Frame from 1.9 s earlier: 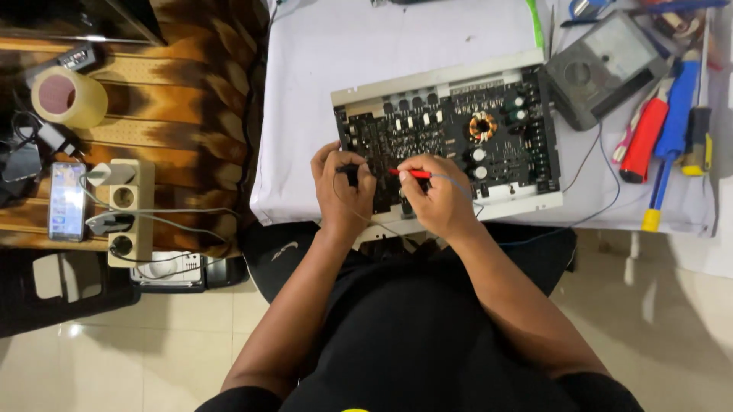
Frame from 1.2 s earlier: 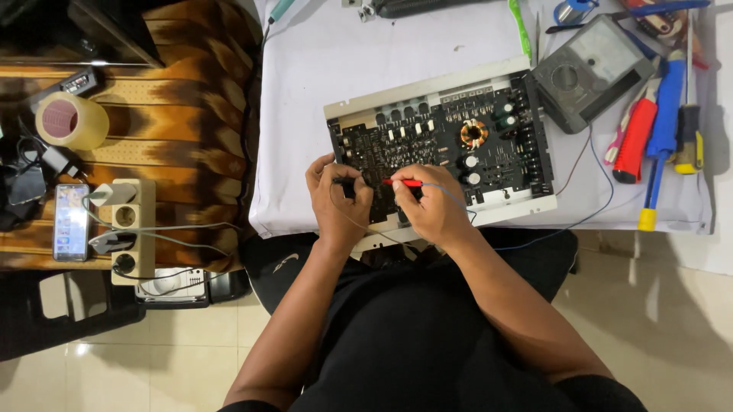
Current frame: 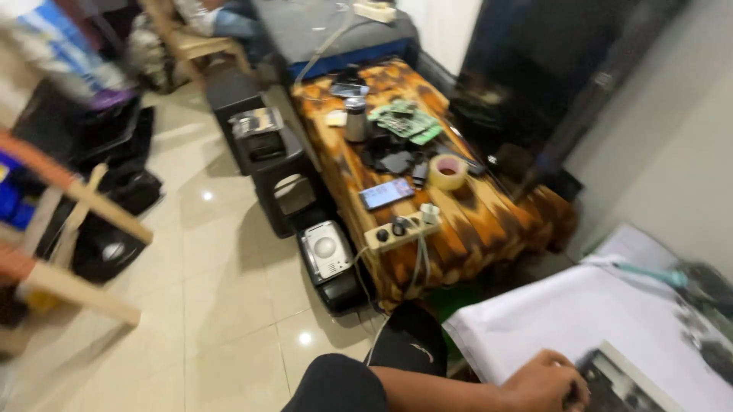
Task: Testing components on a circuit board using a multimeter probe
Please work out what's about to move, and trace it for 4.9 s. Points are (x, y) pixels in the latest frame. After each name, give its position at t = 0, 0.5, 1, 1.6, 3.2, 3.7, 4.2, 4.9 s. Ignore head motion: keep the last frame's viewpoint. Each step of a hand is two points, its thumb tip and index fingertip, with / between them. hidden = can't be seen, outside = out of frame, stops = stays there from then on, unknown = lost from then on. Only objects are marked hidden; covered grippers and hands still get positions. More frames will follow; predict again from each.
black multimeter probe: hidden hidden hidden hidden hidden (591, 379) (593, 381) (606, 402)

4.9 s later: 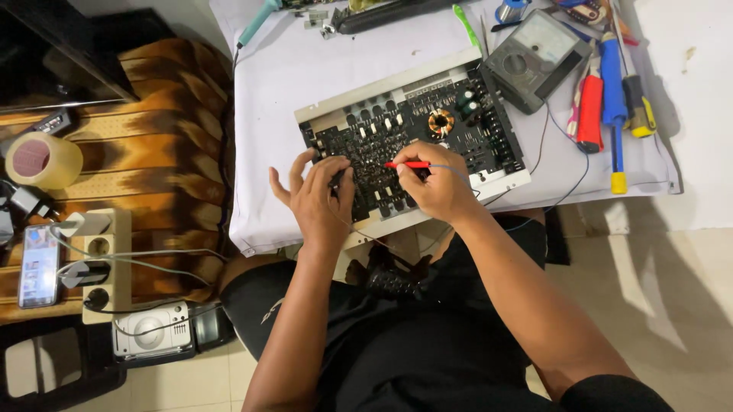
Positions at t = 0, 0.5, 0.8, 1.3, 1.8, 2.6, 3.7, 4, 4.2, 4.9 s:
red multimeter probe: (409, 165) (406, 165) (404, 165) (400, 167) (408, 163) (410, 168) (390, 177) stops
right hand: (398, 167)/(397, 164) (394, 166)/(392, 163) (392, 167)/(392, 164) (389, 169)/(388, 167) (397, 165)/(396, 163) (399, 168)/(396, 166) (387, 178)/(380, 176) stops

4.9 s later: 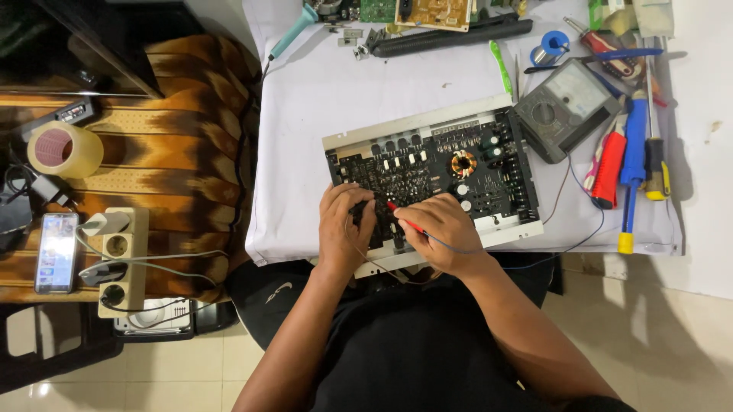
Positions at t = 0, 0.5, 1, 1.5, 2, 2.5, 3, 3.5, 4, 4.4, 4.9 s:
red multimeter probe: (405, 219) (422, 201) (429, 208) (424, 212) (423, 203) (422, 212) (412, 221) (411, 220) (432, 204) (407, 221) (404, 219)
black multimeter probe: (359, 208) (358, 205) (357, 212) (353, 220) (376, 226) (364, 213) stops
left hand: (374, 202)/(372, 196) (373, 199)/(372, 187) (371, 201)/(372, 192) (372, 213)/(371, 206) (377, 220)/(379, 214) (378, 209)/(376, 203) stops
right hand: (404, 220)/(395, 214) (419, 204)/(413, 194) (420, 206)/(419, 203) (415, 212)/(415, 208) (417, 203)/(415, 197) (416, 210)/(416, 207) (407, 218)/(402, 214) (406, 219)/(402, 216) (429, 205)/(419, 200) (403, 223)/(397, 213) (401, 220)/(394, 213)

